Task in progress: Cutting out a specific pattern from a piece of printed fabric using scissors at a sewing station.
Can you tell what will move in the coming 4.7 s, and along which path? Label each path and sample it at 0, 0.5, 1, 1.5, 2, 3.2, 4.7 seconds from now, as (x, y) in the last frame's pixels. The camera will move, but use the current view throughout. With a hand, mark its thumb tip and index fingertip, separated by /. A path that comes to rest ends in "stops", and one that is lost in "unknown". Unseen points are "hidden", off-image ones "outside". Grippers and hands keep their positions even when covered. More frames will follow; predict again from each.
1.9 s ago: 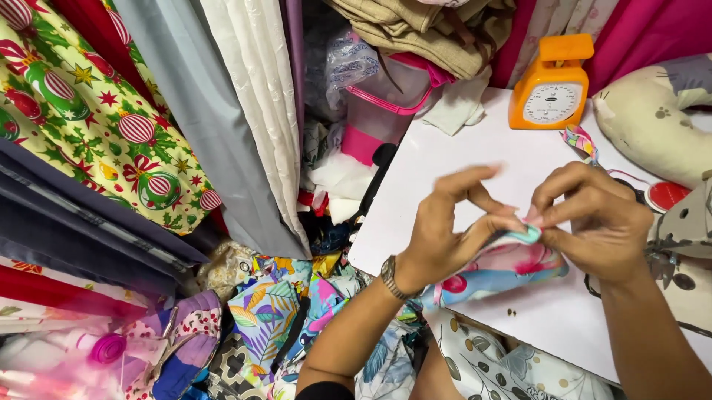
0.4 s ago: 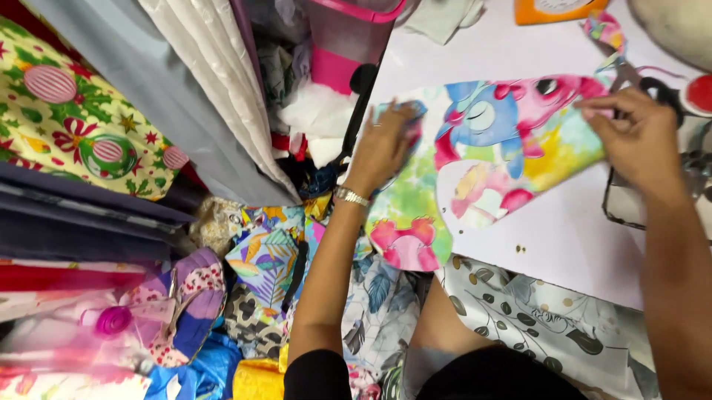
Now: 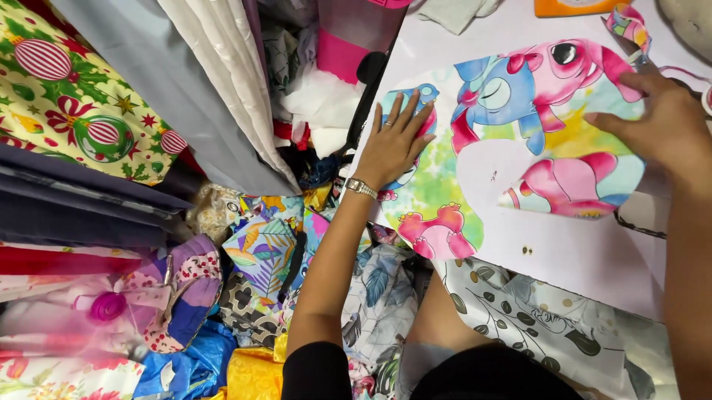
U-shaped cartoon-print fabric piece: (495, 117) (503, 115) (500, 122) (498, 119) (496, 132) (498, 138) (479, 132)
left hand: (432, 139)/(432, 102) (458, 188)/(451, 145) (456, 192)/(446, 153) (477, 157)/(468, 118) (470, 157)/(471, 123) (538, 211)/(549, 168) (367, 228)/(351, 221)
right hand: (589, 118)/(623, 79) (526, 233)/(543, 204) (562, 218)/(561, 178) (512, 147)/(519, 111) (509, 159)/(521, 125) (613, 115)/(616, 101) (557, 254)/(571, 223)

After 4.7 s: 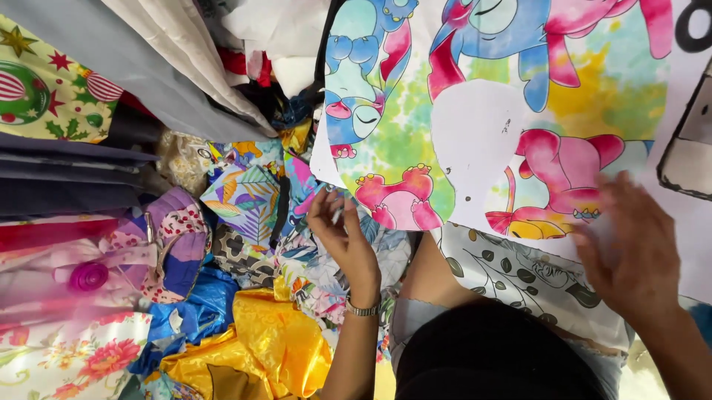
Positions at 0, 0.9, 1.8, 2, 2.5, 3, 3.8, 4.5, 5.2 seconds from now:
U-shaped cartoon-print fabric piece: (489, 64) (497, 59) (549, 90) (585, 109) (569, 121) (551, 146) (544, 120) (546, 116) (538, 113)
left hand: (345, 205)/(324, 194) (356, 152)/(326, 128) (685, 147)/(702, 104) (587, 109)/(612, 67) (470, 52)/(460, 2) (449, 74)/(450, 27) (418, 92)/(410, 58) (421, 129)/(427, 100) (423, 143)/(422, 103)
right hand: (578, 231)/(603, 194) (584, 141)/(583, 133) (592, 54)/outside (647, 30)/outside (650, 95)/outside (672, 144)/(691, 98) (707, 148)/outside (644, 165)/(660, 142) (637, 161)/(673, 133)

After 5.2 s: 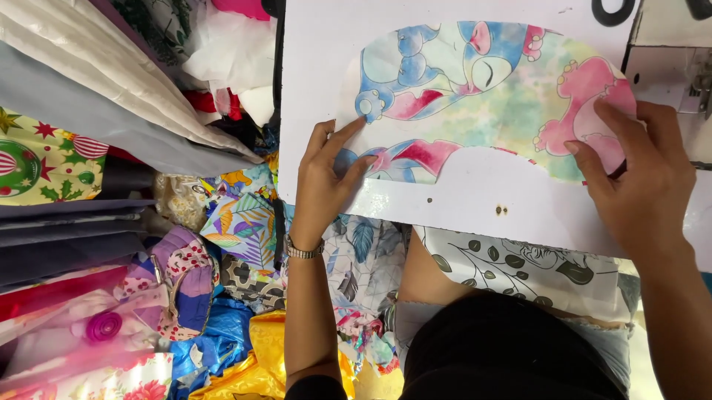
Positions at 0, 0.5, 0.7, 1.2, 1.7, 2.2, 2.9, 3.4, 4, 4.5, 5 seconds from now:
U-shaped cartoon-print fabric piece: (484, 106) (479, 108) (472, 109) (469, 103) (476, 104) (475, 105) (470, 113) (458, 115) (469, 99) (463, 127) (469, 121)
left hand: (370, 156)/(361, 119) (371, 147)/(346, 97) (453, 142)/(467, 95) (463, 156)/(468, 98) (489, 126)/(503, 79) (485, 130)/(502, 81) (432, 72)/(412, 32) (383, 74)/(376, 74) (382, 159)/(394, 146) (422, 195)/(408, 173) (469, 196)/(476, 184)
right hand: (578, 139)/(603, 107) (589, 140)/(618, 108) (538, 156)/(524, 109) (538, 175)/(545, 119) (557, 163)/(557, 159) (561, 157)/(561, 164) (563, 58)/(566, 34) (523, 65)/(512, 33) (529, 145)/(527, 142) (518, 177)/(522, 173) (508, 192)/(504, 181)

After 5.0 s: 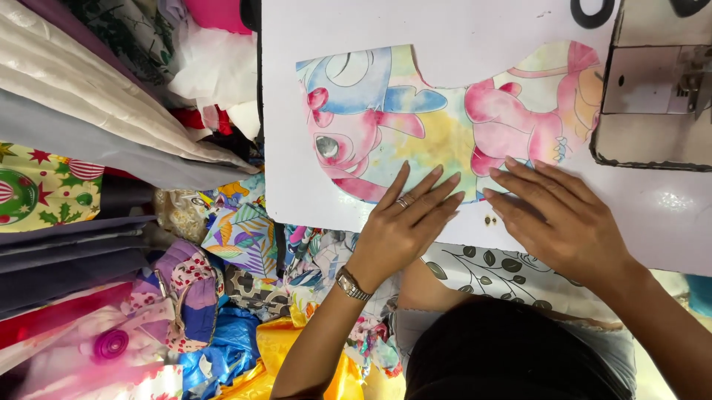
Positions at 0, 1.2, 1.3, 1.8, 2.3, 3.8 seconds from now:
U-shaped cartoon-print fabric piece: (451, 133) (449, 129) (450, 130) (454, 131) (443, 163) (437, 172)
left hand: (456, 209)/(462, 198) (479, 184)/(470, 188) (477, 185)/(471, 189) (434, 111)/(415, 59) (376, 115)/(365, 83) (373, 117)/(371, 113)
right hand: (495, 204)/(489, 194) (507, 206)/(502, 199) (507, 206)/(503, 200) (489, 160)/(514, 104) (519, 149)/(495, 107) (416, 169)/(440, 104)

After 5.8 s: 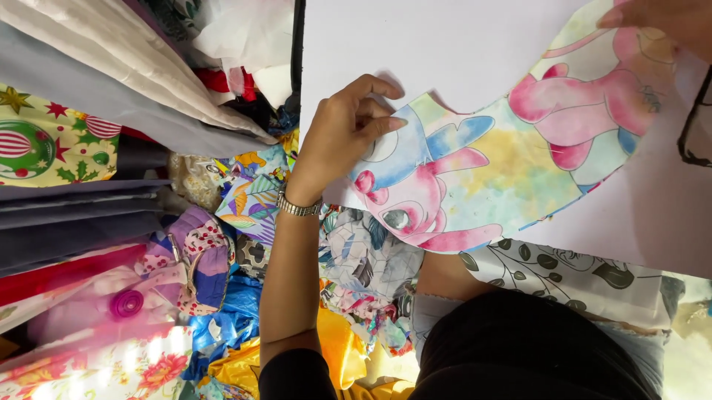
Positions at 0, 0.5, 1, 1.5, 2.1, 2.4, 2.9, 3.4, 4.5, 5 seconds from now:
U-shaped cartoon-print fabric piece: (506, 161) (509, 160) outside (499, 91) (497, 92) (495, 94) (497, 102) (497, 109) (511, 49) (482, 146)
left hand: (401, 123)/(396, 100) (404, 139)/(399, 109) (377, 92)/(381, 76) (390, 170)/(406, 150) (485, 122)/(468, 61) (489, 125)/(471, 60) (421, 42)/(379, 11) (403, 33)/(388, 18) (366, 2)/outside (389, 206)/(396, 203)

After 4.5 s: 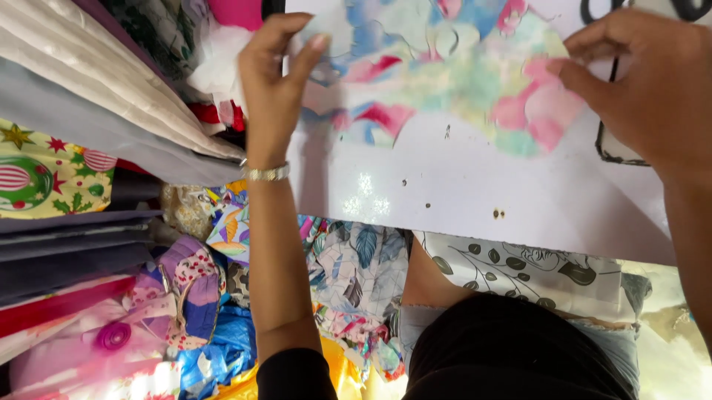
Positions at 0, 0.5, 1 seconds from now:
U-shaped cartoon-print fabric piece: (445, 72) (433, 152) (431, 159)
left hand: (324, 40)/(315, 30) (358, 209)/(363, 205) (485, 156)/(509, 105)
right hand: (555, 62)/(571, 49) (545, 121)/(535, 138) (606, 12)/outside

